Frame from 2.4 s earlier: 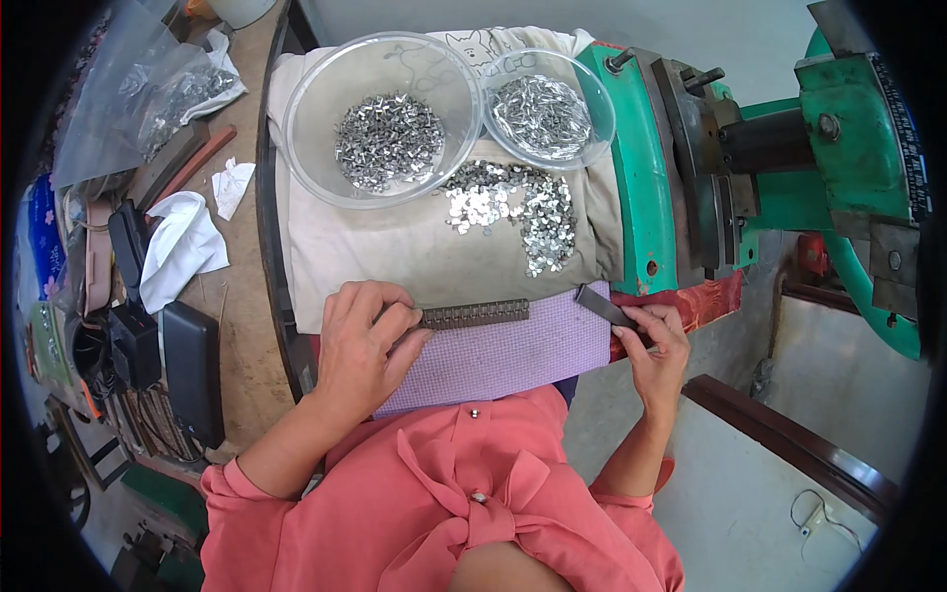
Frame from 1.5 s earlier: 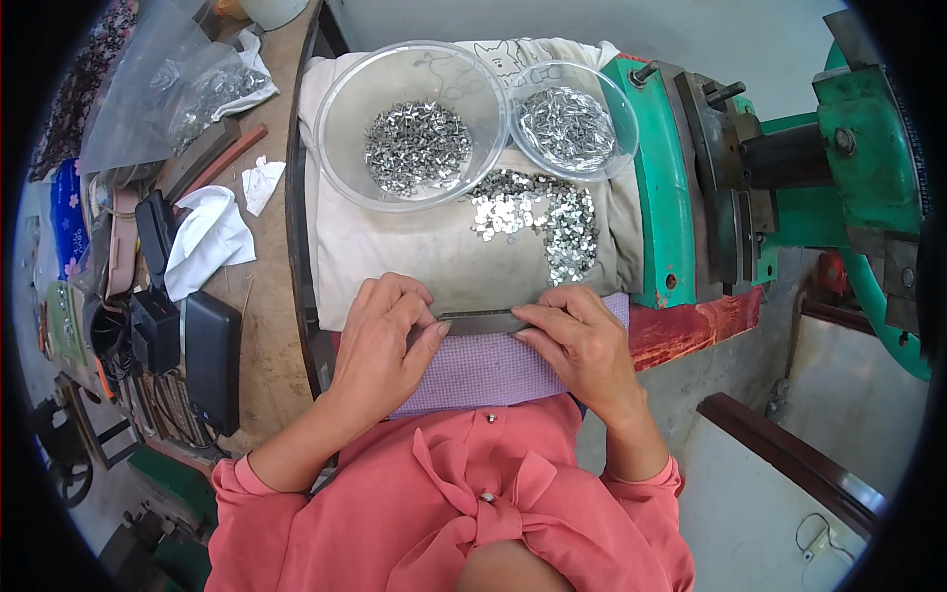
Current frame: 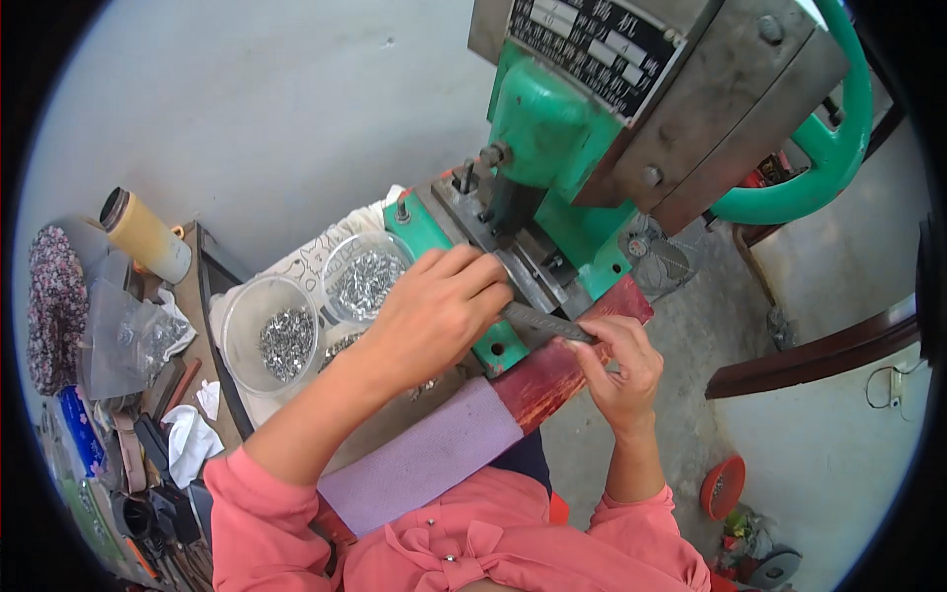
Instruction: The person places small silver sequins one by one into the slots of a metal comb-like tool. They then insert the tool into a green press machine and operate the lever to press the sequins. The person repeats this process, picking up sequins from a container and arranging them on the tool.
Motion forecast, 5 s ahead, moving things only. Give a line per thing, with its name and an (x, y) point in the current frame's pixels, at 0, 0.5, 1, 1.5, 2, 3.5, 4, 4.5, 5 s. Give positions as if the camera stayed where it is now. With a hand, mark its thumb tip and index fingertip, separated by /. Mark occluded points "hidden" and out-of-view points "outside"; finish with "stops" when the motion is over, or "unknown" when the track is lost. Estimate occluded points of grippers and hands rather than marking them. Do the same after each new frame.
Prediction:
slotted comb-like metal bar: (542, 324) (565, 330) (517, 284) (536, 281) (536, 281) (507, 271) stops
flat dark metal cover strip: (545, 321) (568, 329) (520, 281) (539, 278) (539, 278) (509, 268) stops
left hand: (485, 321)/(500, 299) (537, 308)/(540, 297) (504, 345)/(532, 301) (508, 348)/(534, 308) (510, 357)/(531, 300) (516, 290)/(472, 217) stops
right hand: (570, 344)/(585, 324) (582, 360)/(595, 347) (545, 327)/(555, 301) (552, 270)/(546, 262) (559, 263)/(554, 258) unknown

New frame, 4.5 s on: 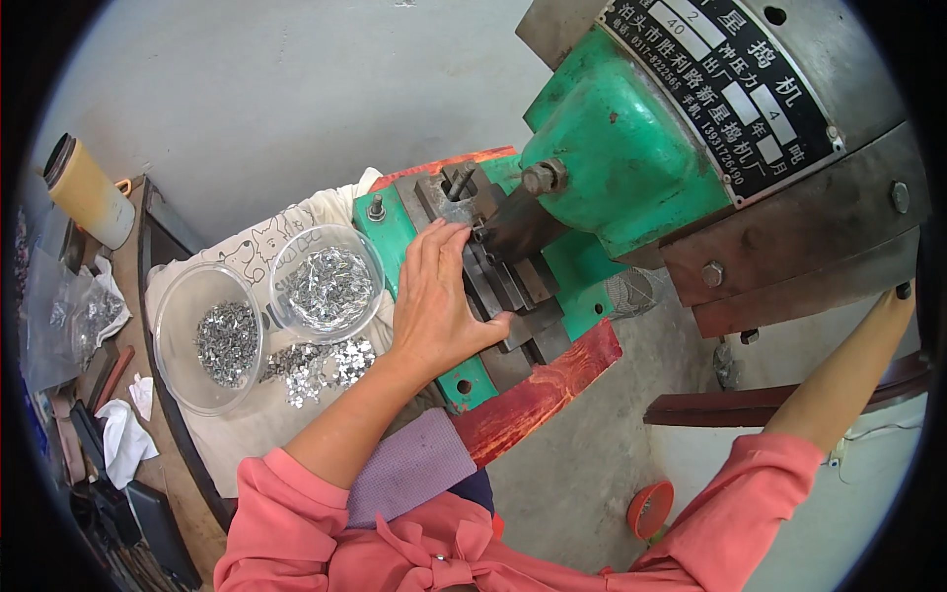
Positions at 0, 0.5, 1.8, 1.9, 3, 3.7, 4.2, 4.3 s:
slotted comb-like metal bar: (488, 290) (489, 291) (491, 317) (495, 314) (542, 299) (574, 345) (554, 417) (536, 417)
flat dark metal cover strip: (491, 287) (492, 288) (494, 313) (498, 311) (547, 297) (578, 343) (556, 415) (541, 414)
left hand: (496, 316)/(468, 228) (499, 313)/(469, 227) (513, 361)/(472, 260) (516, 360)/(474, 257) (535, 342)/(496, 260) (537, 391)/(526, 370) (547, 400)/(548, 397) (521, 401)/(529, 391)
right hand: (895, 180)/(885, 175) (870, 256)/(871, 245) (795, 295)/(806, 291) (776, 303)/(793, 304) (549, 352)/(565, 365) (582, 397)/(584, 400) (546, 463)/(557, 453) (539, 468)/(542, 446)

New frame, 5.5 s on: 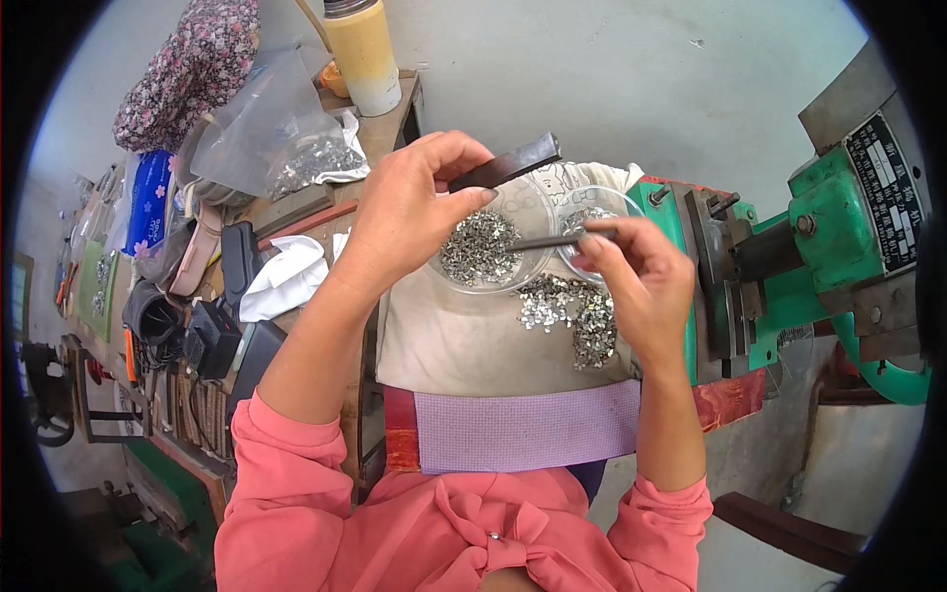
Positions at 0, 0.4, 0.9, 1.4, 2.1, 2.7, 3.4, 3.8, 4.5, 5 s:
slotted comb-like metal bar: (500, 167) (562, 367) (541, 404) stops
flat dark metal cover strip: (559, 240) (605, 414) (639, 408) (618, 407) hidden hidden hidden hidden hidden hidden
left hand: (482, 196)/(485, 168) (533, 398)/(547, 390) (516, 402)/(509, 395) (505, 416)/(507, 395) (488, 369)/(504, 345) (506, 358)/(509, 346) (523, 354)/(518, 344) (511, 358)/(511, 345) (500, 361)/(501, 350) (500, 366)/(499, 355)
right hand: (584, 241)/(586, 228) (640, 412)/(639, 411) (672, 397)/(672, 405) (627, 403)/(633, 397) (573, 378)/(574, 358) (537, 355)/(544, 343) (563, 394)/(568, 389) (559, 407)/(564, 399) (542, 366)/(541, 355) (537, 377)/(538, 368)

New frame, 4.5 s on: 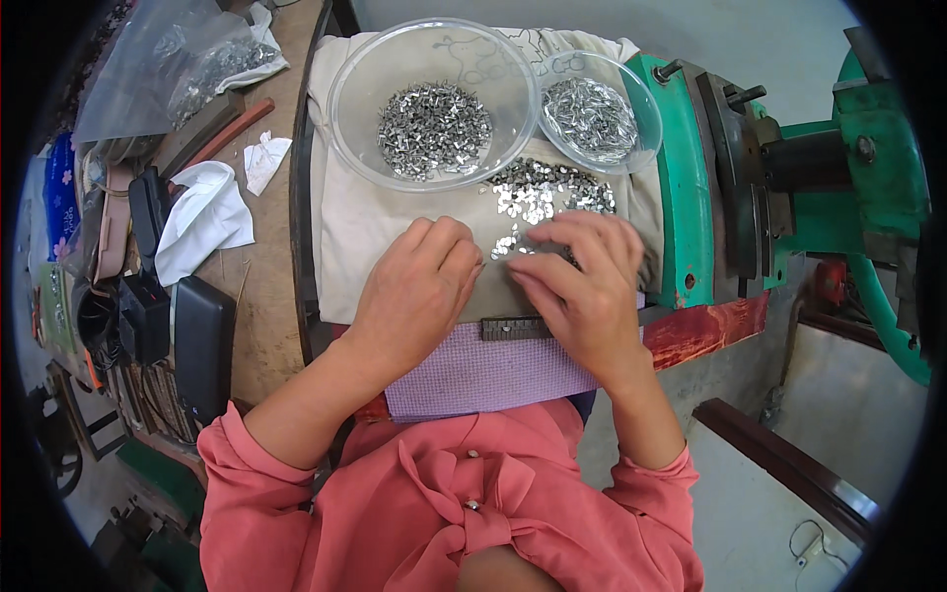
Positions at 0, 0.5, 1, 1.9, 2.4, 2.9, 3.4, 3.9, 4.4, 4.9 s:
slotted comb-like metal bar: (528, 329) (528, 329) (521, 329) (520, 329) (517, 329) (523, 329) (508, 332) (514, 337) stops
left hand: (470, 274)/(469, 260) (469, 281)/(466, 269) (485, 340)/(487, 326) (489, 340)/(489, 322) (490, 345)/(490, 324) (495, 353)/(495, 315) (489, 350)/(494, 318) (476, 357)/(485, 325) (483, 285)/(491, 261) (472, 272)/(476, 259)
right hand: (523, 278)/(522, 264) (518, 291)/(519, 281) (537, 310)/(542, 304) (522, 292)/(525, 284) (532, 308)/(535, 297) (541, 276)/(547, 262) (523, 327)/(533, 317) (520, 316)/(518, 306) (525, 344)/(530, 337) (523, 266)/(536, 259)

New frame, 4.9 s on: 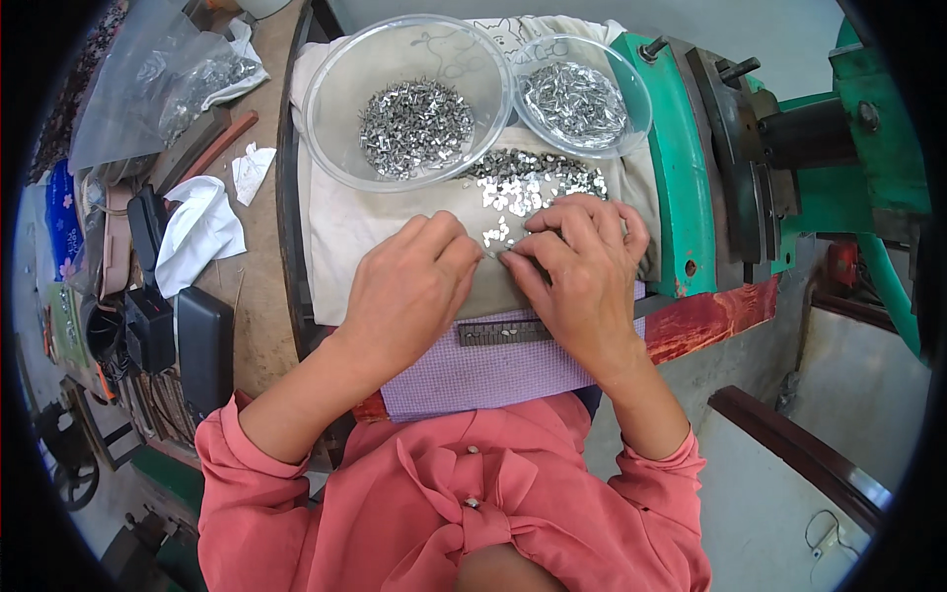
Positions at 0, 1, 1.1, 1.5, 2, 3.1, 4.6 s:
left hand: (464, 268)/(466, 255) (470, 344)/(474, 329) (474, 345)/(479, 331) (482, 344)/(476, 337) (488, 344)/(492, 333) (455, 296)/(464, 280) (483, 342)/(483, 331)
right hand: (515, 259)/(528, 252) (521, 345)/(523, 337) (522, 344)/(523, 336) (536, 295)/(539, 284) (540, 283)/(537, 273) (522, 269)/(535, 259) (493, 270)/(497, 260)

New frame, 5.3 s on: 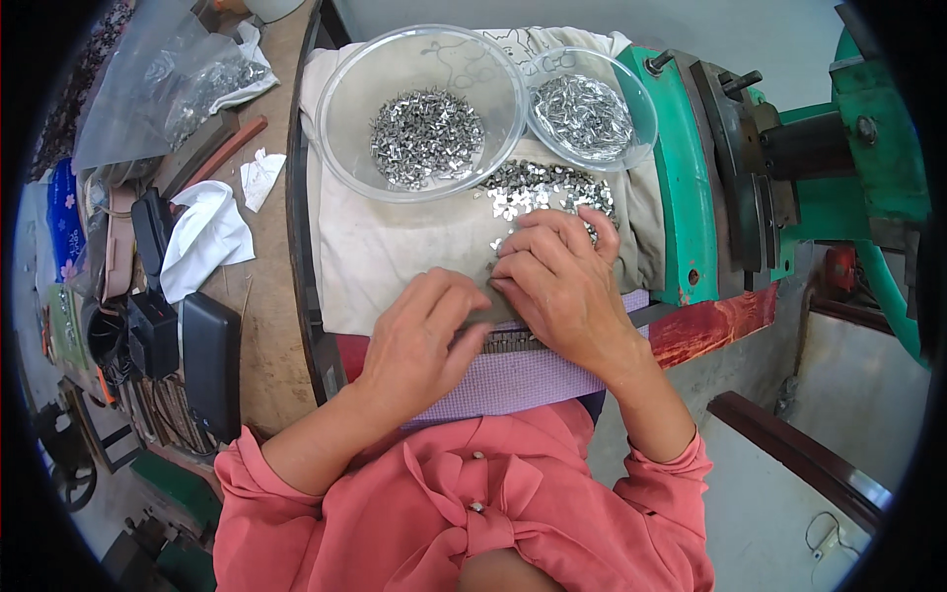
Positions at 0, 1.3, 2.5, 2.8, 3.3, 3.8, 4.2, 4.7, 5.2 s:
slotted comb-like metal bar: (513, 340) (513, 340) (526, 339) (526, 338) (526, 340) (522, 340) (524, 340) (530, 341) (538, 340)
left hand: (478, 330)/(481, 303) (463, 284)/(468, 268) (495, 348)/(496, 335) (503, 354)/(503, 330) (494, 360)/(498, 332) (480, 351)/(478, 339) (484, 350)/(486, 339) (506, 364)/(507, 336) (513, 349)/(514, 337)
right hand: (503, 286)/(505, 278) (537, 287)/(550, 280) (525, 269)/(520, 262) (532, 281)/(530, 276) (552, 310)/(554, 298) (528, 277)/(537, 269) (561, 323)/(564, 315) (534, 265)/(536, 251) (560, 336)/(560, 330)

